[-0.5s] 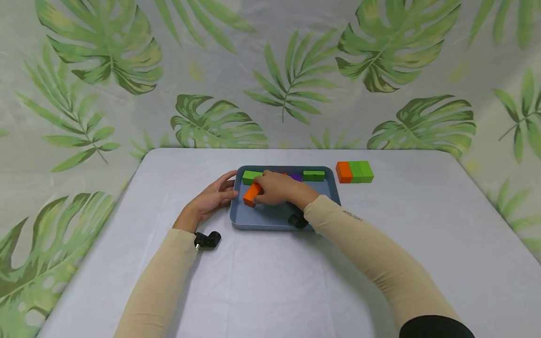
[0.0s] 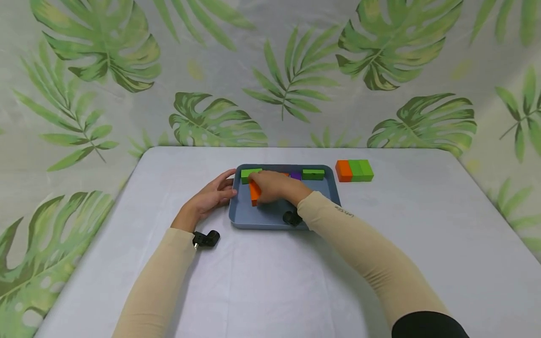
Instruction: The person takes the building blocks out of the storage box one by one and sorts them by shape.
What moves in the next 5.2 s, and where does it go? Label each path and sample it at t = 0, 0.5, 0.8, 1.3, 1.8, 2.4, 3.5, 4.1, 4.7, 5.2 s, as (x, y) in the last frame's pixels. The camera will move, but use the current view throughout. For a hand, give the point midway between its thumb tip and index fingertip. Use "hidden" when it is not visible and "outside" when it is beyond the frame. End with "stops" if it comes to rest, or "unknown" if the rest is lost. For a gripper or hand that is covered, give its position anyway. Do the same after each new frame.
thick orange block: (254, 192) (256, 193) (257, 190) (285, 177) (309, 175) (344, 166) (392, 164) (386, 168) (378, 169) (377, 170)
right hand: (255, 192) (256, 192) (257, 190) (285, 177) (309, 173) (343, 163) (391, 163) (386, 167) (378, 169) (376, 169)

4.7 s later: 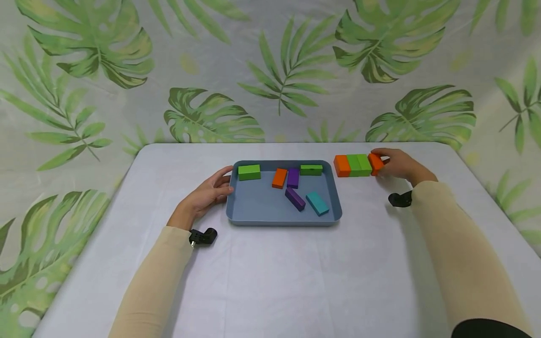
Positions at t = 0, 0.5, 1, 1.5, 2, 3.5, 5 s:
right hand: (377, 164) (374, 164) (374, 162) (377, 153) (332, 131) (258, 172) (248, 177)

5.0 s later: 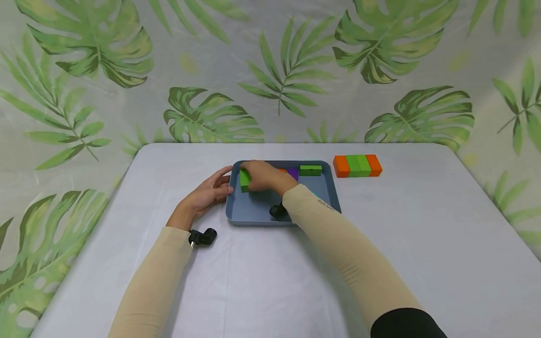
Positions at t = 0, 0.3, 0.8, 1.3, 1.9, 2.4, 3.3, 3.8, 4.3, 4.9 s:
thick green block: (245, 179) (245, 180) (245, 181) (252, 175) (291, 172) (321, 157) (384, 145) (396, 157) (389, 164) (386, 165)
right hand: (248, 177) (247, 178) (246, 180) (252, 176) (291, 172) (322, 158) (383, 145) (397, 156) (392, 163) (387, 164)

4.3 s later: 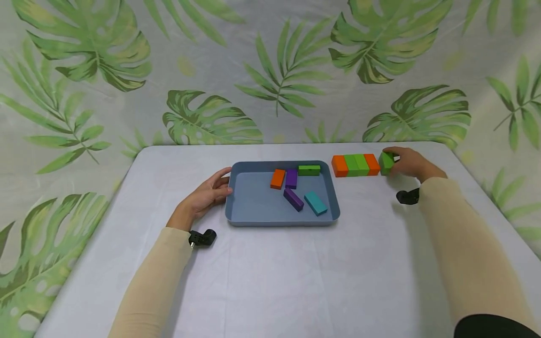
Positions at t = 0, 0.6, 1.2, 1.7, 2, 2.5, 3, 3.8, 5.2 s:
right hand: (389, 162) (385, 163) (384, 162) (383, 161) (383, 159) (392, 149) (379, 142) (328, 185) (315, 202)

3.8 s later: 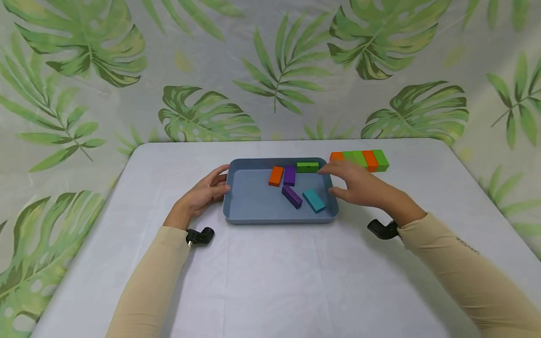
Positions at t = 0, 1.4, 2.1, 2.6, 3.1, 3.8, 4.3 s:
flat teal block: (314, 200) (313, 201) (331, 179) (368, 187) (370, 194) (349, 197) (348, 199)
right hand: (327, 183) (314, 200) (332, 179) (367, 188) (369, 193) (350, 196) (347, 200)

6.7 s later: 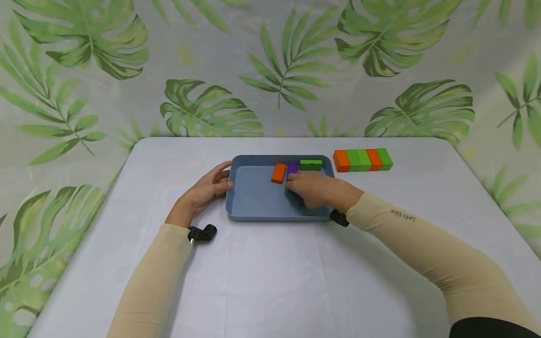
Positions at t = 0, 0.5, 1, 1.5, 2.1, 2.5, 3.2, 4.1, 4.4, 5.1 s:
flat purple block: (296, 196) (294, 196) (296, 196) (309, 175) (342, 166) (373, 174) (370, 195) (363, 197) stops
right hand: (299, 196) (294, 195) (297, 195) (309, 176) (342, 167) (370, 175) (369, 194) (363, 197) stops

